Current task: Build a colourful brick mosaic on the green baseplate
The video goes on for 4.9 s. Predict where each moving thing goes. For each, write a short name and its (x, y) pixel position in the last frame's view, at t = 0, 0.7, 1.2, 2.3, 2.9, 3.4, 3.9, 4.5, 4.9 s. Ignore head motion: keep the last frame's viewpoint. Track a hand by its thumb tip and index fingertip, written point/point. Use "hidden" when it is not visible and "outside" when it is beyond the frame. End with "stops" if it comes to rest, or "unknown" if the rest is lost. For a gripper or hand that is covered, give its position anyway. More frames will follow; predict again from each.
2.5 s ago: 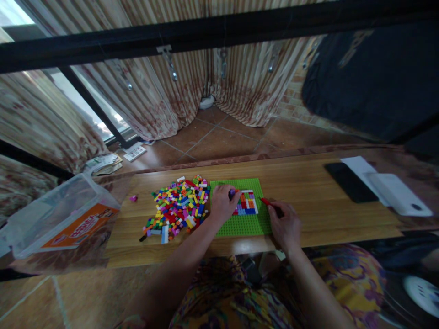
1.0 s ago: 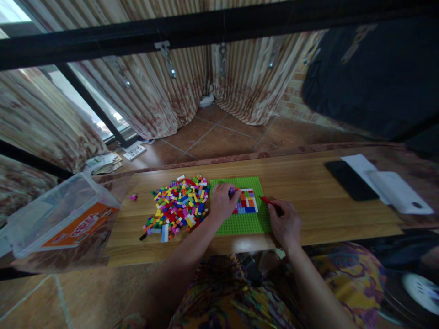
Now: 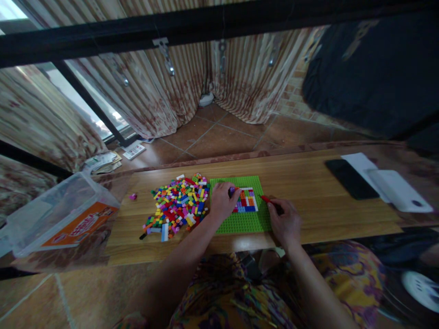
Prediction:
long red brick: (265, 198) (265, 198) (265, 198) (266, 198) (245, 188) (242, 193) stops
right hand: (271, 203)/(269, 203) (270, 203)/(269, 202) (271, 203)/(269, 203) (270, 202)/(269, 202) (251, 189)/(247, 189) (248, 193)/(246, 193) (250, 189)/(246, 191) (248, 193)/(245, 192) (242, 197)/(240, 190)

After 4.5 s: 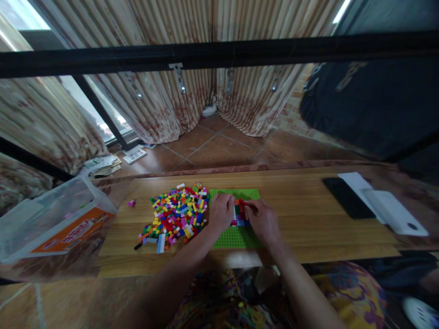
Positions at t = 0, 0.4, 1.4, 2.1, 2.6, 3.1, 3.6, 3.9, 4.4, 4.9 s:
long light blue brick: (161, 243) (161, 243) (161, 243) (161, 243) (161, 243) (161, 243) (161, 243) (168, 239) (175, 235) (175, 235)
left hand: (233, 198)/(236, 203) (235, 199)/(238, 201) (239, 200)/(242, 204) (246, 212)/(242, 202) (246, 212)/(241, 203) (244, 217)/(239, 203) (161, 255)/(155, 253) (167, 247)/(165, 248) (154, 243)/(157, 237) (155, 238)/(154, 237)
right hand: (248, 206)/(245, 205) (242, 211)/(240, 203) (243, 212)/(238, 205) (266, 208)/(264, 202) (261, 207)/(260, 203) (262, 211)/(262, 206) stops

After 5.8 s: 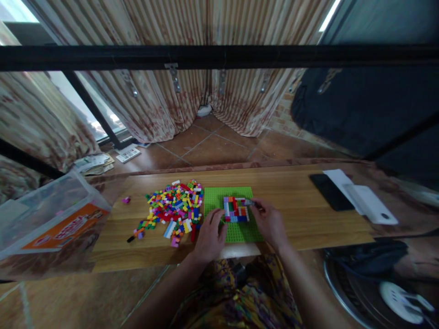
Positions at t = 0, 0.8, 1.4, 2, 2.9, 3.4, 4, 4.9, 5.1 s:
grey brick: (248, 202) (240, 199) stops
right hand: (251, 206)/(249, 202) (241, 201)/(237, 199) (240, 201)/(237, 200) (242, 200)/(239, 198) (246, 202)/(240, 198) stops

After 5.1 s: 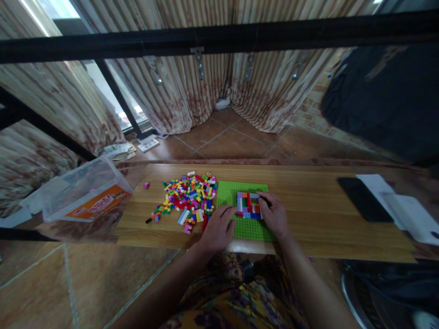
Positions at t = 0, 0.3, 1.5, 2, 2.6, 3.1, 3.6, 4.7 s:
long light blue brick: (183, 217) (183, 216) (182, 215) (179, 216) (174, 212) (176, 216) hidden (175, 216)
left hand: (234, 220)/(240, 210) (201, 210)/(205, 203) (177, 221)/(179, 214) (178, 218)/(178, 217) (181, 216)/(178, 214) (182, 213)/(181, 217) unknown

